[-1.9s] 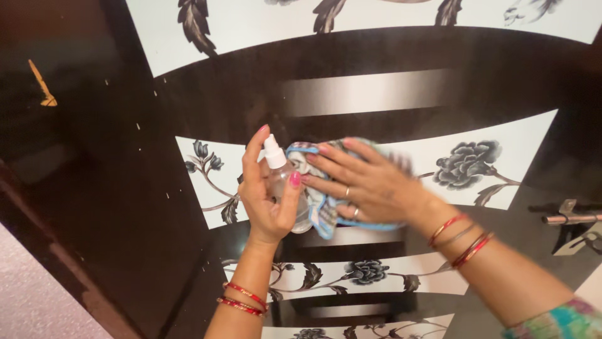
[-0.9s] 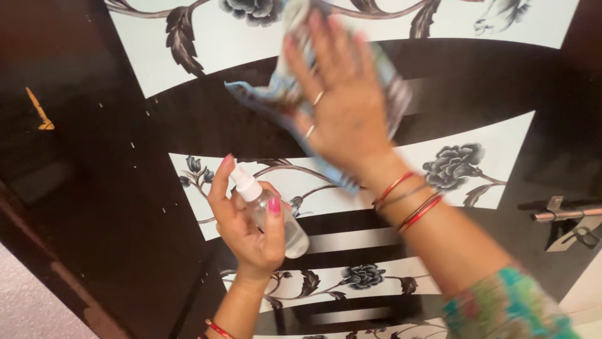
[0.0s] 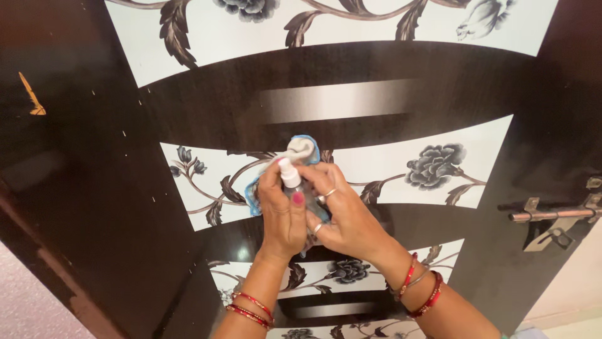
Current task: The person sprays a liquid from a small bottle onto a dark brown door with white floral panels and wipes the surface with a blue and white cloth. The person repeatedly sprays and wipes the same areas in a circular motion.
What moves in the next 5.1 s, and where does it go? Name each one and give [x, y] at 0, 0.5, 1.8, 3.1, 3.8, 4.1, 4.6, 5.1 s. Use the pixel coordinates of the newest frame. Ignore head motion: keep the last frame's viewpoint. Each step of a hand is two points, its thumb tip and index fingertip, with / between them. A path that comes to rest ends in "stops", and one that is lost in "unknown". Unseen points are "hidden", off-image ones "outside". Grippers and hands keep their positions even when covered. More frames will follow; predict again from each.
small clear spray bottle with white nozzle: [299, 200] [421, 170] [469, 137] [473, 142] [469, 144] [468, 138] [474, 139] [481, 136]
blue and white cloth: [285, 179] [189, 72] [265, 148] [349, 180] [283, 172] [231, 158] [313, 120] [395, 221]
left hand: [300, 195]/[282, 160] [244, 85]/[221, 38] [285, 184]/[296, 152] [354, 206]/[389, 188] [286, 196]/[298, 194] [275, 193]/[272, 160] [343, 154]/[344, 120] [394, 248]/[421, 230]
right hand: [306, 213]/[298, 169] [392, 168]/[437, 127] [460, 136]/[518, 99] [459, 136]/[520, 101] [458, 138]/[514, 104] [457, 136]/[518, 102] [460, 134]/[509, 94] [470, 130]/[507, 83]

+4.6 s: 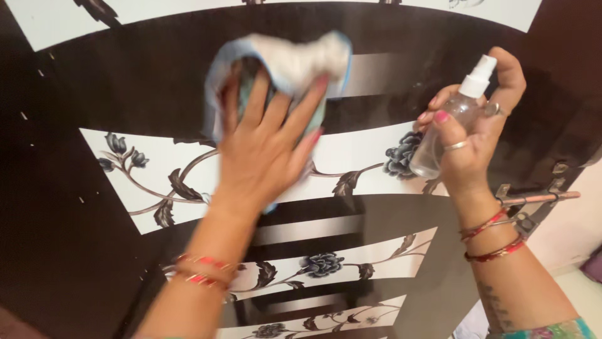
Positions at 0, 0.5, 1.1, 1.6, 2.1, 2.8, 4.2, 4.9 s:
small clear spray bottle with white nozzle: [453, 120] [463, 116] [448, 122] [446, 131] [451, 131] [389, 156] [219, 187] [235, 205]
blue and white cloth: [273, 99] [369, 213] [223, 245] [290, 107] [191, 111] [340, 147] [306, 245] [354, 239]
left hand: [310, 140]/[311, 98] [368, 242]/[398, 221] [252, 251]/[248, 219] [321, 140]/[317, 110] [233, 158]/[228, 120] [378, 202]/[370, 137] [244, 180]/[190, 143] [240, 194]/[214, 142]
right hand: [439, 114]/[492, 68] [452, 110]/[492, 54] [429, 115]/[475, 72] [425, 123]/[468, 79] [436, 121]/[487, 83] [371, 151]/[415, 94] [318, 240]/[286, 235] [364, 227]/[336, 216]

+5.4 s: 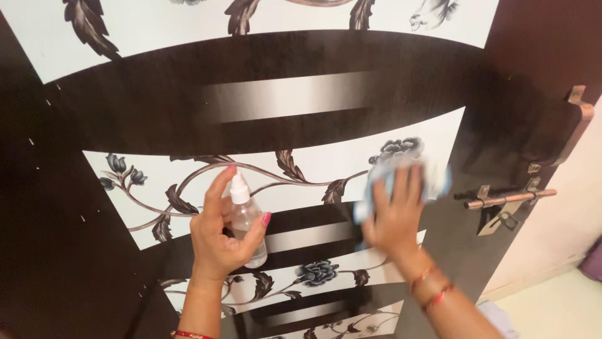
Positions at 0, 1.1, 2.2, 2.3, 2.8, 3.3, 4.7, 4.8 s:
blue and white cloth: [400, 193] [453, 66] [369, 71] [461, 60] [404, 75] [446, 51] [343, 61] [328, 74]
left hand: [264, 213]/[230, 167] [258, 208]/[221, 168] [257, 210]/[222, 169] [257, 210]/[223, 169] [255, 210]/[221, 169] [253, 209]/[217, 170] [250, 217]/[213, 174] [250, 217]/[212, 176]
right hand: [370, 210]/[375, 179] [398, 104]/[418, 52] [337, 115]/[339, 61] [396, 96]/[435, 42] [346, 107]/[368, 54] [376, 89]/[422, 35] [309, 113]/[315, 74] [289, 125]/[299, 89]

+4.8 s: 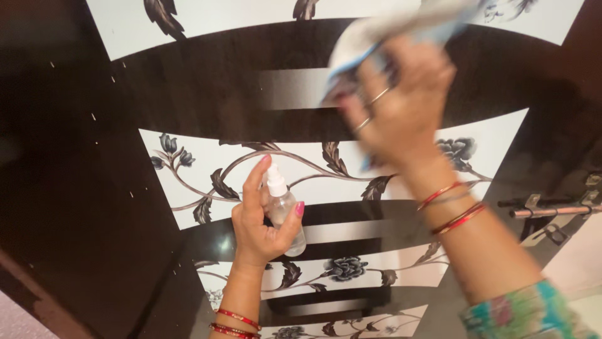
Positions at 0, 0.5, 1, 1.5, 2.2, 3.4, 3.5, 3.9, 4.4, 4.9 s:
small clear spray bottle with white nozzle: [284, 210] [302, 209] [330, 197] [445, 181] [489, 108] [464, 117] [465, 115] [470, 113] [469, 113] [477, 136]
blue and white cloth: [390, 61] [327, 173] [321, 161] [274, 121] [300, 109] [167, 73] [168, 122] [246, 210] [339, 208] [284, 73]
left hand: [295, 202]/[262, 158] [299, 195]/[280, 174] [321, 198]/[293, 157] [321, 112]/[254, 77] [327, 126]/[325, 78] [222, 89]/[171, 35] [212, 136]/[154, 100] [273, 197]/[228, 169] [367, 222]/[377, 179] [332, 75]/[289, 15]
right hand: [341, 112]/[359, 75] [325, 210]/[305, 177] [325, 212]/[337, 179] [415, 165]/[461, 118] [467, 110]/[547, 48] [441, 114]/[532, 72] [441, 115]/[532, 74] [446, 113]/[536, 73] [447, 116]/[509, 65] [453, 132]/[520, 91]

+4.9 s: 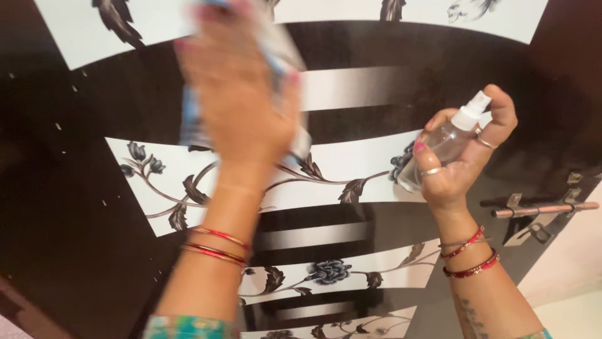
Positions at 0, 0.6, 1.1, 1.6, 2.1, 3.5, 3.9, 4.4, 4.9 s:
small clear spray bottle with white nozzle: [444, 143] [444, 145] [444, 146] [447, 147] [472, 132] [446, 142] [461, 144] [454, 149] [376, 161]
blue and white cloth: [246, 85] [195, 104] [252, 256] [356, 195] [324, 82] [190, 101] [309, 246] [241, 109] [331, 159]
left hand: [297, 86]/[247, 29] [248, 136]/[228, 71] [278, 276]/[307, 241] [385, 211]/[396, 161] [376, 108]/[366, 36] [239, 102]/[167, 56] [333, 270]/[356, 229] [298, 114]/[232, 54] [380, 223]/[353, 129]
right hand: [422, 139]/[484, 98] [424, 142]/[489, 100] [422, 142]/[493, 104] [424, 143]/[487, 99] [453, 127]/[529, 87] [428, 138]/[457, 96] [440, 144]/[498, 102] [439, 146]/[502, 106] [359, 161]/[396, 97]

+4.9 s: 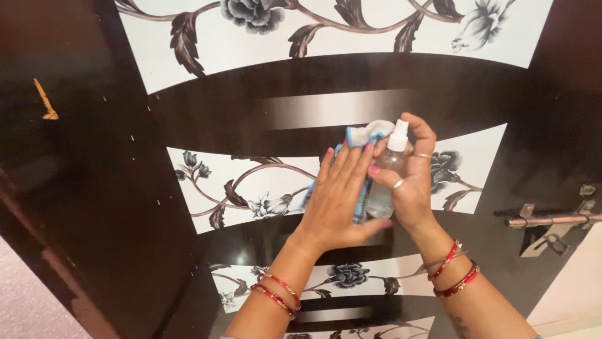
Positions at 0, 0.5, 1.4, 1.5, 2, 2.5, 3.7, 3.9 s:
small clear spray bottle with white nozzle: [388, 169] [377, 171] [247, 178] [251, 176] [263, 177] [266, 182] [261, 194] [260, 195]
blue and white cloth: [350, 168] [347, 159] [458, 98] [477, 137] [499, 117] [397, 245] [347, 190] [337, 221]
left hand: [393, 223]/[369, 142] [377, 199]/[356, 143] [254, 183]/[244, 157] [259, 182]/[246, 158] [280, 179]/[239, 140] [283, 182]/[246, 132] [276, 183]/[247, 150] [276, 182]/[249, 150]
right hand: [374, 169]/[404, 116] [372, 168]/[399, 121] [393, 126]/[441, 70] [409, 156]/[467, 113] [454, 129]/[496, 91] [384, 265]/[360, 249] [326, 218]/[329, 198] [333, 239]/[323, 226]

